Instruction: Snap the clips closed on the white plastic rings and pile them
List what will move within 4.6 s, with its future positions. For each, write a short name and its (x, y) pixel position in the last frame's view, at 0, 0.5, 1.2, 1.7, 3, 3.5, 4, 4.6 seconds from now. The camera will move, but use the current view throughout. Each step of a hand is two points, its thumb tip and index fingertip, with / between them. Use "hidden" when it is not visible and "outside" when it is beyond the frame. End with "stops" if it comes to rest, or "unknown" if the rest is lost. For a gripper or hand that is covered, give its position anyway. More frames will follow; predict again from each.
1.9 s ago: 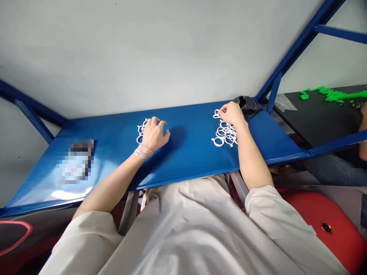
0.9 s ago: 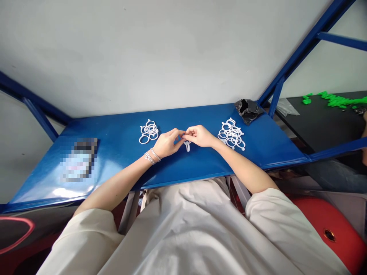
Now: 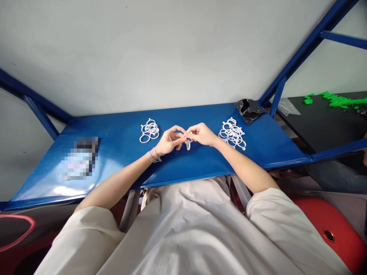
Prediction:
white plastic ring with clip: (188, 144) (189, 152) (189, 143) (189, 138) (188, 135) (188, 131) (193, 127) (191, 139)
left hand: (188, 138)/(184, 134) (188, 151)/(187, 144) (191, 144)/(189, 138) (189, 134)/(186, 135) (185, 131)/(182, 134) (185, 130)/(183, 136) (185, 131)/(185, 136) (185, 131)/(188, 136)
right hand: (181, 137)/(183, 140) (178, 144)/(184, 147) (180, 139)/(178, 136) (180, 143)/(179, 133) (181, 141)/(184, 135) (181, 137)/(185, 132) (187, 131)/(189, 127) (188, 146)/(188, 137)

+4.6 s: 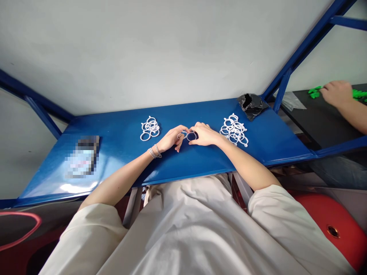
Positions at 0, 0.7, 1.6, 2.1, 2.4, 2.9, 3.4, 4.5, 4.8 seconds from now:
white plastic ring with clip: (183, 134) (186, 134) (188, 131) (187, 132) (186, 132) (187, 131) (187, 130) (187, 131) (180, 128)
left hand: (185, 128)/(189, 134) (189, 138)/(186, 136) (185, 128)/(180, 131) (188, 132)/(184, 131) (188, 132)/(184, 133) (186, 129)/(183, 134) (189, 134)/(185, 136) stops
right hand: (189, 143)/(189, 134) (183, 140)/(182, 132) (183, 136)/(183, 129) (184, 132)/(188, 134) (184, 133)/(190, 136) (186, 132)/(190, 135) (185, 127)/(191, 133) (187, 129)/(192, 135) (182, 132)/(189, 140)

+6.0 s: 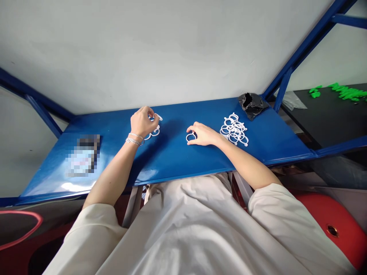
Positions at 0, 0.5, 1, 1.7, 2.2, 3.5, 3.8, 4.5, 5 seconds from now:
white plastic ring with clip: (191, 137) (190, 138) (188, 138) (184, 133) (184, 133) (185, 142) (183, 138) (184, 138) (182, 141)
left hand: (156, 117)/(153, 116) (153, 118)/(149, 117) (171, 125)/(170, 124) (185, 135)/(180, 135) (186, 135)/(180, 136) (185, 142)/(183, 144) (188, 145)/(183, 144) (187, 148)/(177, 146) (188, 148)/(186, 149)
right hand: (188, 144)/(186, 132) (187, 144)/(186, 133) (186, 144)/(183, 132) (182, 140)/(177, 129) (186, 133)/(180, 132) (181, 140)/(181, 136) (182, 141)/(182, 137) (180, 143)/(179, 139) (180, 140)/(179, 141)

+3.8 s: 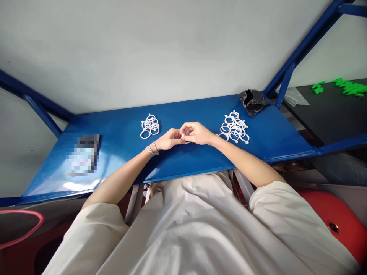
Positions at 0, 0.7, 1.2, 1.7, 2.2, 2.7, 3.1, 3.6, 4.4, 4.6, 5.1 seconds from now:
white plastic ring with clip: (183, 137) (185, 136) (182, 139) (184, 136) (185, 134) (186, 132) (186, 130) (186, 131) (160, 120) (157, 120) (162, 121)
white plastic ring with clip: hidden hidden hidden hidden hidden hidden hidden hidden hidden (229, 118) (224, 110)
left hand: (188, 144)/(183, 143) (188, 146)/(177, 144) (188, 146)/(186, 147) (189, 147)/(188, 147) (186, 138)/(184, 141) (190, 136)/(188, 131) (191, 135)/(187, 136) (190, 136)/(185, 138) (163, 124)/(159, 118) (159, 126)/(154, 118) (162, 126)/(158, 119)
right hand: (182, 139)/(182, 135) (180, 142)/(179, 138) (180, 138)/(179, 139) (178, 138)/(181, 139) (178, 132)/(182, 134) (180, 123)/(187, 125) (184, 124)/(188, 128) (185, 126)/(187, 134) (224, 113)/(220, 110) (232, 119)/(226, 116) (226, 106)/(221, 105)

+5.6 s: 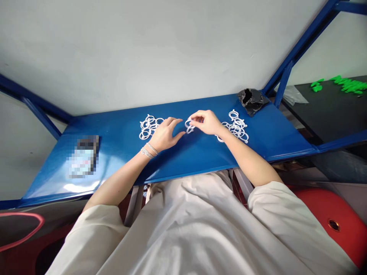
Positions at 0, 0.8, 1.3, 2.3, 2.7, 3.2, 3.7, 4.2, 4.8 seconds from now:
white plastic ring with clip: (189, 123) (185, 134) (184, 132) stops
white plastic ring with clip: (190, 129) (187, 142) (186, 145) (187, 137) (187, 134) (180, 137) (185, 137) (178, 137) (187, 134)
left hand: (184, 132)/(183, 122) (187, 132)/(177, 140) (190, 136)/(172, 143) (184, 129)/(184, 137) (186, 132)/(187, 131) (191, 137)/(185, 126) (185, 127)/(186, 137) (185, 130)/(182, 131) (185, 130)/(183, 128)
right hand: (189, 122)/(189, 121) (178, 140)/(186, 139) (177, 144)/(190, 142) (180, 124)/(187, 133) (183, 120)/(188, 122) (181, 126)/(185, 129) (179, 127)/(189, 128) (179, 129)/(185, 130) (183, 130)/(185, 130)

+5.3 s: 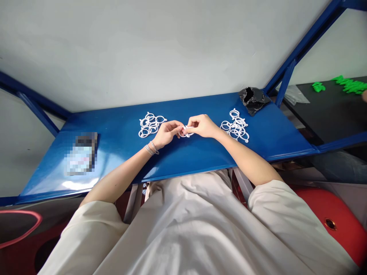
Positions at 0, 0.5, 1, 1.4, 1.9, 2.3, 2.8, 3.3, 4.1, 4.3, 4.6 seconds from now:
white plastic ring with clip: (182, 132) (180, 130) (178, 132) (186, 129) (186, 130) (187, 129) (184, 129) (185, 129) (157, 115) stops
left hand: (186, 127)/(185, 129) (184, 124)/(182, 127) (178, 127)/(179, 128) (184, 133)/(184, 132) (182, 126)/(179, 127) (184, 127)/(179, 127) (185, 128)/(181, 130) (185, 129)/(180, 131) (160, 117)/(154, 117) (154, 118)/(150, 114) (190, 133)/(185, 130)
right hand: (183, 131)/(189, 131) (183, 138)/(189, 137) (184, 127)/(186, 129) (184, 125)/(185, 128) (184, 127)/(182, 131) (179, 130)/(184, 133) (182, 131)/(189, 134) (183, 130)/(189, 134) (188, 145)/(188, 132) (190, 144)/(189, 135) (189, 137)/(188, 138)

